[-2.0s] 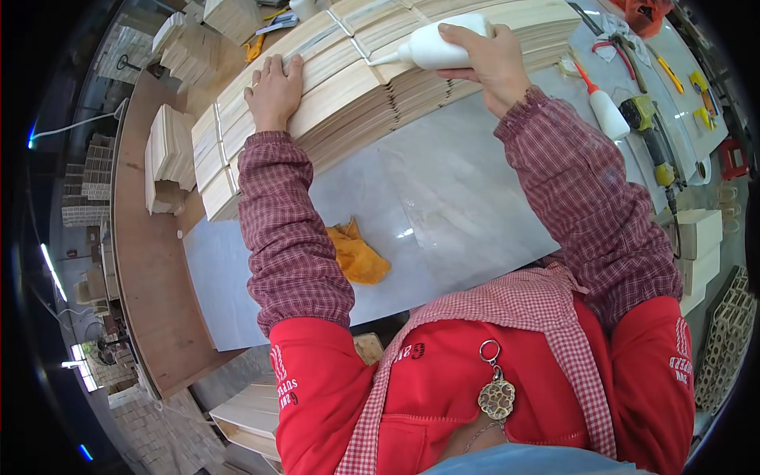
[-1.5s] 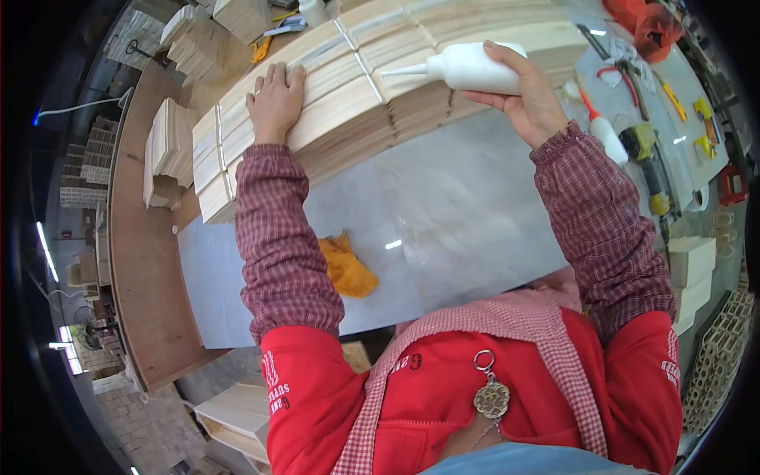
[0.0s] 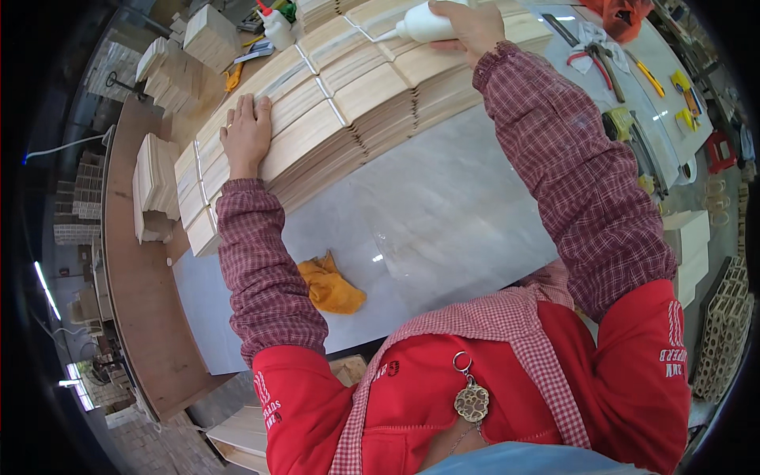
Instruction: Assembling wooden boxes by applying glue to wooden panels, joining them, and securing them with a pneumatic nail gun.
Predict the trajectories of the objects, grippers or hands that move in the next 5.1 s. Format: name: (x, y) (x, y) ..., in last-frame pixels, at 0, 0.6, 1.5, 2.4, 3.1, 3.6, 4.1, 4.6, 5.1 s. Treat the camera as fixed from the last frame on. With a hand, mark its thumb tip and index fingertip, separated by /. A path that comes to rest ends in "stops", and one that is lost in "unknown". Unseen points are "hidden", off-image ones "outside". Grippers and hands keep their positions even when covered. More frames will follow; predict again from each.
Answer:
glue bottle with white nozzle: (432, 21) (472, 66) (605, 71) hidden hidden (502, 95) stops
grooved wooden strip that folds into a box frame: (370, 91) (370, 91) (370, 91) (323, 104) (386, 100) (406, 211) (423, 206) (384, 220) (392, 202)
right hand: (426, 7)/(439, 9) (470, 43)/(489, 40) (612, 61)/(609, 58) (501, 66)/(494, 79) (491, 82)/(484, 84) (542, 163)/(534, 162) (530, 152)/(527, 152) (466, 160)/(453, 133) (408, 215)/(362, 201)

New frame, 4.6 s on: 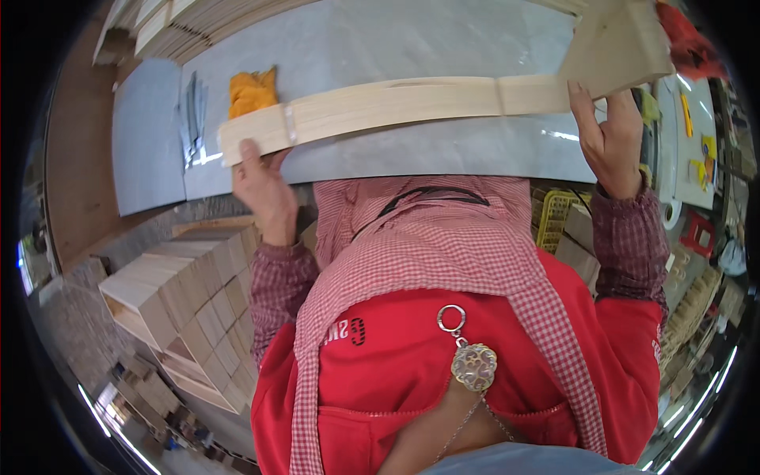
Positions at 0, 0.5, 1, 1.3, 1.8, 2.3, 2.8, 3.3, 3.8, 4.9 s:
grooved wooden strip that folds into a box frame: (427, 99) (438, 83) (443, 95) (454, 101) (464, 105) (457, 107) (458, 109) (466, 103) (482, 98) (476, 94)
yellow pneumatic nail gun: (648, 109) (648, 109) (648, 109) (648, 109) (648, 109) (667, 130) (675, 141) (721, 129) (430, 13) (502, 45)
left hand: (242, 145)/(249, 136) (333, 129)/(311, 110) (346, 138)/(318, 82) (360, 148)/(331, 84) (367, 153)/(342, 87) (368, 152)/(348, 91) (367, 150)/(345, 91) (382, 146)/(361, 91) (409, 138)/(389, 76) (425, 127)/(410, 67)
right hand: (576, 89)/(582, 51) (469, 108)/(418, 59) (461, 122)/(417, 77) (462, 130)/(425, 83) (468, 137)/(432, 87) (586, 102)/(589, 49) (671, 173)/(685, 167) (717, 177)/(717, 173) (545, 90)/(580, 95) (577, 140)/(569, 81)

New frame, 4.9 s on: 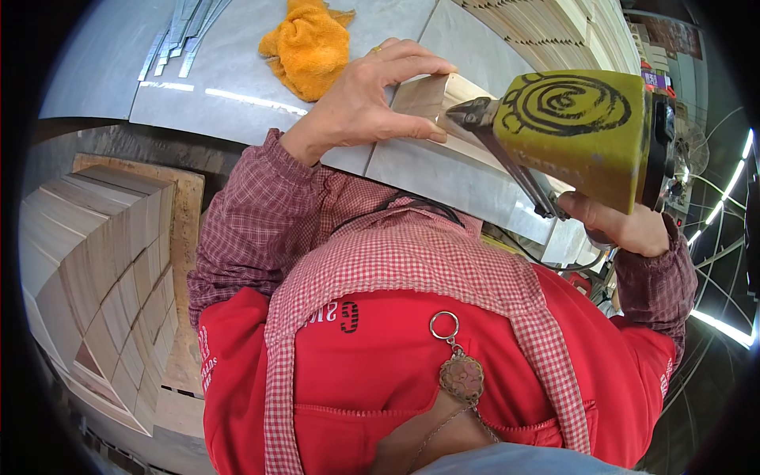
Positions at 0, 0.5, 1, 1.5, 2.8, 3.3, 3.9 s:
grooved wooden strip that folds into a box frame: (473, 121) (470, 118) (480, 127) (469, 114) (469, 114) (469, 114) (607, 167)
yellow pneumatic nail gun: (582, 142) (571, 152) (590, 157) (612, 186) (587, 194) (599, 203) (599, 203)
orange cloth: (308, 47) (308, 47) (308, 47) (308, 47) (343, 26) (241, 17) (431, 9)
left hand: (430, 133)/(455, 79) (429, 133)/(457, 80) (426, 129)/(449, 83) (379, 113)/(378, 97) (321, 23)/(303, 15) (235, 37)/(228, 18) (402, 39)/(421, 8)
right hand: (562, 200)/(565, 157) (553, 216)/(560, 161) (565, 213)/(569, 198) (587, 199)/(588, 200) (569, 205)/(586, 204) (586, 190)/(610, 187) (610, 206)/(637, 191)

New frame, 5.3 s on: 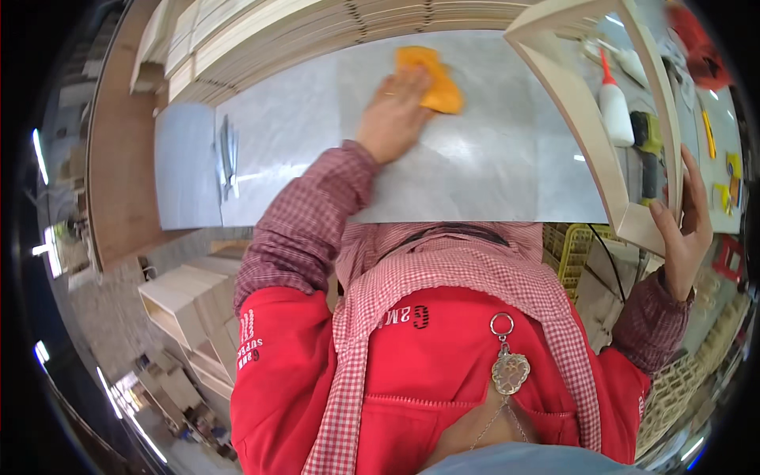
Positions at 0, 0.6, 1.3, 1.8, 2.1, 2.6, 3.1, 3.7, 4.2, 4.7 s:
grooved wooden strip that folds into a box frame: (606, 113) (477, 134) (447, 135) (456, 142) (453, 135) (449, 133) stops
orange cloth: (430, 81) (278, 139) stops
glue bottle with red nozzle: (615, 114) (615, 114) (615, 114) (615, 114) (615, 114) (615, 114) (614, 100) (492, 107) (411, 140) (407, 116)
left hand: (430, 110)/(429, 78) (296, 153)/(295, 129) (340, 169)/(341, 153) (324, 140)/(334, 134) (335, 137)/(341, 124) (341, 138)/(340, 118) (321, 170)/(320, 154) (312, 174)/(306, 162) stops
right hand: (653, 207)/(678, 153) (543, 145)/(526, 103) (570, 153)/(562, 140) (558, 115)/(549, 110) (547, 115)/(538, 100) (550, 114)/(544, 90) (609, 109)/(625, 98) (543, 84)/(526, 63) (472, 102)/(468, 72) (466, 84)/(465, 53)

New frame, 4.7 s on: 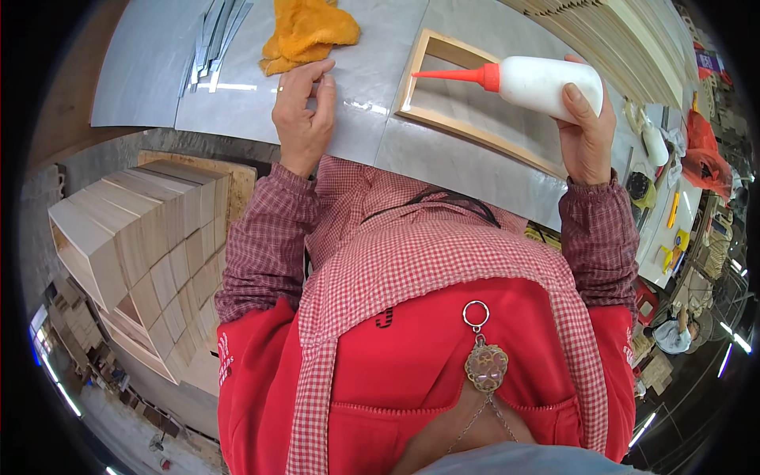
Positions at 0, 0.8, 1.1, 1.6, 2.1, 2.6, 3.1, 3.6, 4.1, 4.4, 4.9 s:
glue bottle with red nozzle: (546, 87) (585, 79) (615, 119) (629, 163) (628, 177) (613, 189) (554, 94) (569, 107) (617, 171) (618, 188) (639, 161)
left hand: (330, 83)/(333, 67) (328, 85)/(330, 67) (327, 84)/(329, 68) (313, 80)/(315, 66) (310, 76)/(311, 63) (305, 72)/(306, 59) (315, 65)/(314, 54) (318, 66)/(318, 52) (309, 66)/(309, 53) (307, 64)/(308, 52) (304, 161)/(307, 147)
right hand: (568, 88)/(566, 60) (600, 81)/(599, 61) (626, 122)/(628, 103) (637, 167)/(640, 153) (635, 180)/(640, 167) (617, 195)/(624, 178) (567, 104)/(572, 72) (583, 116)/(586, 85) (623, 178)/(630, 161) (623, 194)/(630, 182) (639, 167)/(642, 169)

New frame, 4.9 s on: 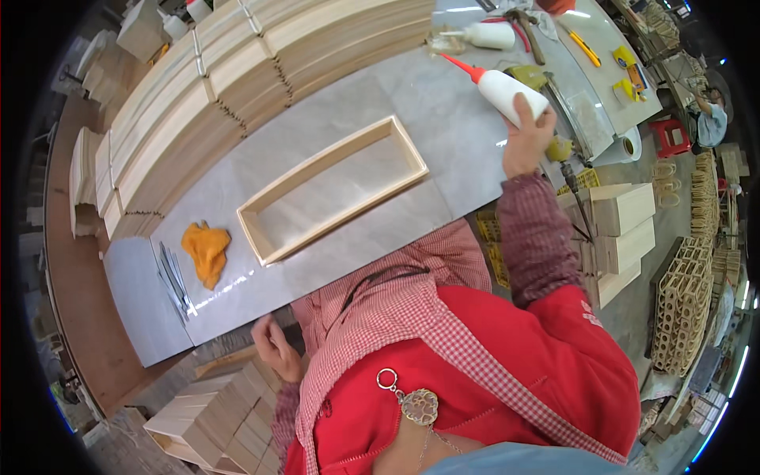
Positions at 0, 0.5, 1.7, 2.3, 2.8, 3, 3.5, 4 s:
glue bottle with red nozzle: (509, 96) (474, 83) stops
flat rectangular wooden panel: hidden hidden (634, 213) (631, 190) (409, 195) (344, 249) (346, 189) (354, 157)
left hand: (274, 329)/(270, 319) (271, 323)/(267, 314) (307, 254)/(306, 246) (284, 311)/(280, 304) (358, 287)/(345, 221) (369, 293)/(361, 213) (359, 249)/(352, 179) (354, 203)/(354, 144)
right hand: (519, 99)/(530, 92) (473, 99)/(497, 83) (618, 201)/(629, 212) (629, 176)/(640, 194) (488, 245)/(466, 218) (413, 268)/(378, 257) (437, 172)/(427, 141) (432, 168)/(425, 151)

